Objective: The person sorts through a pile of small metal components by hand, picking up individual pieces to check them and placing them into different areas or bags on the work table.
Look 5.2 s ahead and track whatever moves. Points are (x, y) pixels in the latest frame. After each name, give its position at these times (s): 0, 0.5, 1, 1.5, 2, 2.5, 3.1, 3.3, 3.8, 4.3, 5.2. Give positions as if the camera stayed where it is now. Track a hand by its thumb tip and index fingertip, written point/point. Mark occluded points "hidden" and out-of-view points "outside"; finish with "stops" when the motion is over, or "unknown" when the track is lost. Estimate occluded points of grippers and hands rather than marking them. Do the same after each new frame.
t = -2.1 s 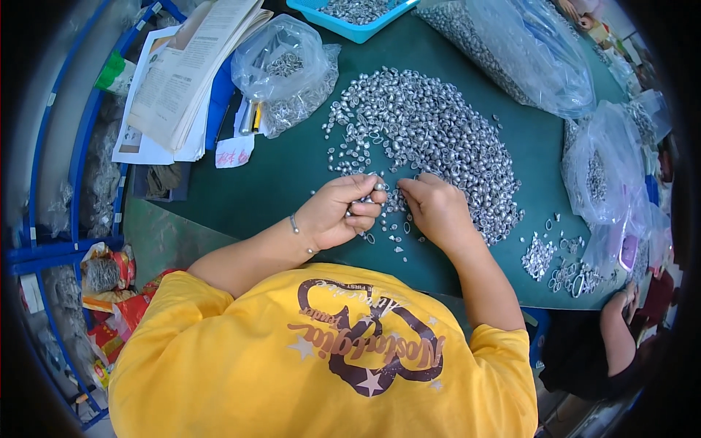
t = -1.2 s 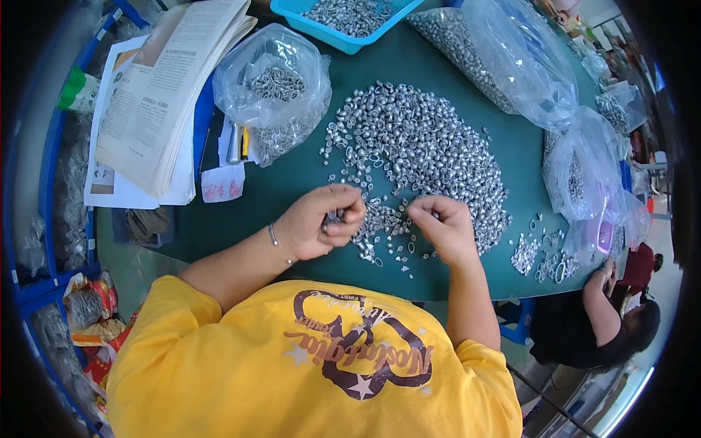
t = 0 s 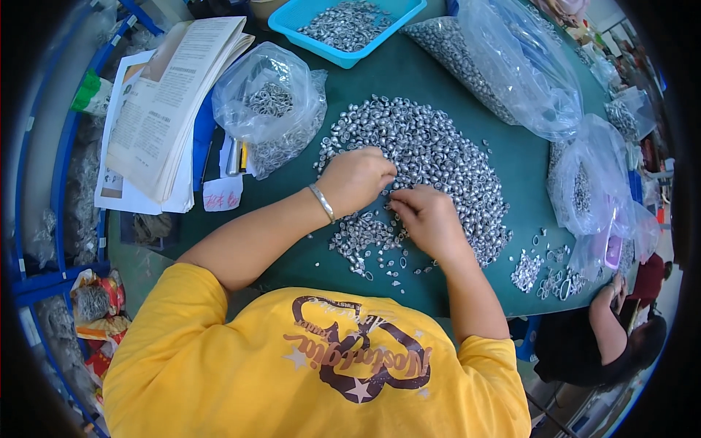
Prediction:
handful of silver metal pieces: hidden (375, 184) (366, 196) (353, 209) (367, 198) (458, 183) hidden hidden hidden hidden hidden
handful of silver metal pieces: hidden (433, 223) (426, 225) (418, 220) (396, 222) hidden hidden hidden hidden hidden hidden
left hand: (389, 179)/(390, 175) (394, 193)/(399, 189) (384, 204)/(391, 196) (372, 186)/(389, 180) (374, 170)/(388, 184) (374, 178)/(385, 172) (314, 192)/(322, 184) (335, 219)/(339, 204) (367, 213)/(366, 206) (357, 208)/(365, 203) (347, 213)/(361, 206)
right hand: (397, 201)/(395, 195) (424, 206)/(422, 196) (430, 201)/(423, 200) (423, 193)/(411, 188) (414, 185)/(399, 184) (474, 149)/(461, 167) (574, 69)/(568, 61) (534, 117)/(521, 110) (396, 228)/(393, 219) (381, 221)/(376, 212) (402, 215)/(394, 212)

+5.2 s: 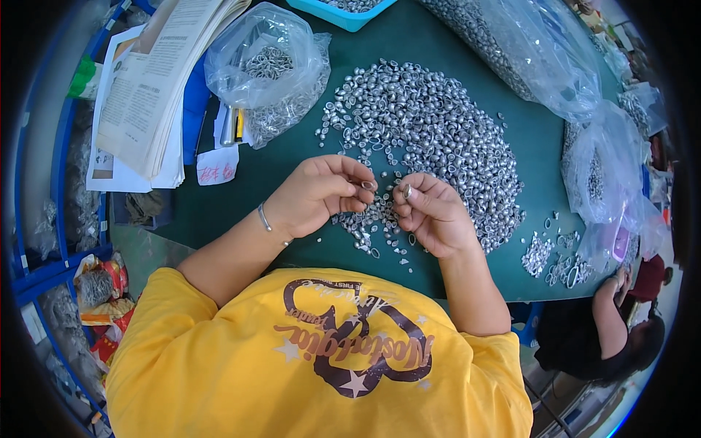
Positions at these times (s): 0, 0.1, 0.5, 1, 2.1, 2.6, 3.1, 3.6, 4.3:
handful of silver metal pieces: hidden hidden hidden hidden (353, 160) (362, 172) (370, 183) (363, 185) (349, 192)
left hand: (353, 184)/(368, 177) (346, 173)/(361, 168) (376, 185)/(378, 181) (371, 174)/(375, 172) (376, 168)/(379, 163) (386, 184)/(385, 179) (387, 200)/(386, 192) (382, 200)/(388, 189) (366, 205)/(370, 201)
right hand: (412, 188)/(403, 185) (414, 196)/(403, 184) (390, 250)/(395, 244) (419, 220)/(410, 212) (478, 238)/(464, 234) (417, 239)/(421, 236) (464, 212)/(456, 210) (446, 185)/(445, 181) (419, 175)/(411, 168)

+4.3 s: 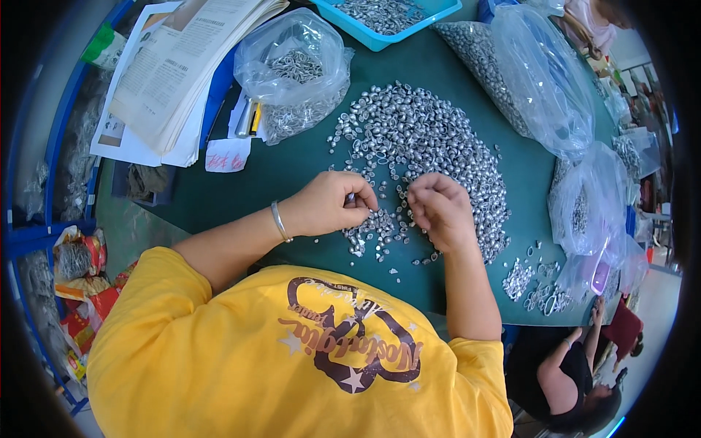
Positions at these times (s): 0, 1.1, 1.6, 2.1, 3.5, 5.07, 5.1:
handful of silver metal pieces: (350, 199) hidden hidden hidden (359, 156) hidden hidden
left hand: (365, 214)/(369, 211) (373, 156)/(374, 152) (380, 158)/(376, 153) (382, 152)/(378, 150) (370, 141)/(377, 140) (374, 152)/(369, 145) (374, 154)/(368, 147)
right hand: (418, 191)/(412, 184) (407, 149)/(410, 147) (432, 160)/(427, 160) (405, 136)/(405, 134) (423, 147)/(415, 146) (398, 157)/(400, 156) (399, 157)/(400, 156)

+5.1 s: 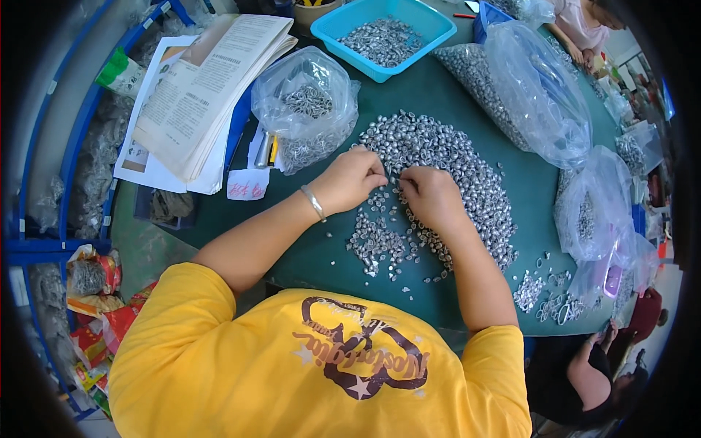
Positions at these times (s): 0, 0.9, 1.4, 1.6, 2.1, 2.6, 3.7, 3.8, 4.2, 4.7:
handful of silver metal pieces: hidden (339, 172) (336, 178) (334, 181) (330, 188) (326, 184) (313, 182) (314, 185) (338, 186) (367, 186)
left hand: (382, 181)/(376, 174) (351, 162)/(358, 159) (373, 167)/(370, 160) (372, 169)/(368, 164) (346, 169)/(352, 165) (339, 164)/(351, 160) (322, 165)/(329, 158) (327, 167)/(334, 161) (380, 187)/(378, 178) (380, 197)/(381, 188)
right hand: (404, 182)/(406, 181) (438, 168)/(438, 165) (395, 168)/(402, 170) (396, 172)/(403, 172) (381, 161)/(381, 157) (410, 167)/(406, 171) (375, 181)/(372, 177) (385, 180)/(381, 175) (443, 188)/(438, 183) (451, 238)/(452, 233)

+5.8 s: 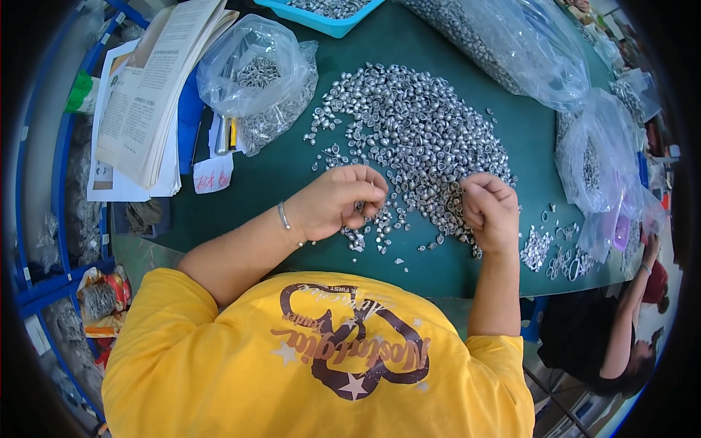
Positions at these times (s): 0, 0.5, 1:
left hand: (382, 191)/(389, 189) (419, 181)/(414, 176) (414, 184)/(413, 181)
right hand: (483, 191)/(475, 194) (451, 184)/(449, 180) (462, 185)/(454, 186)

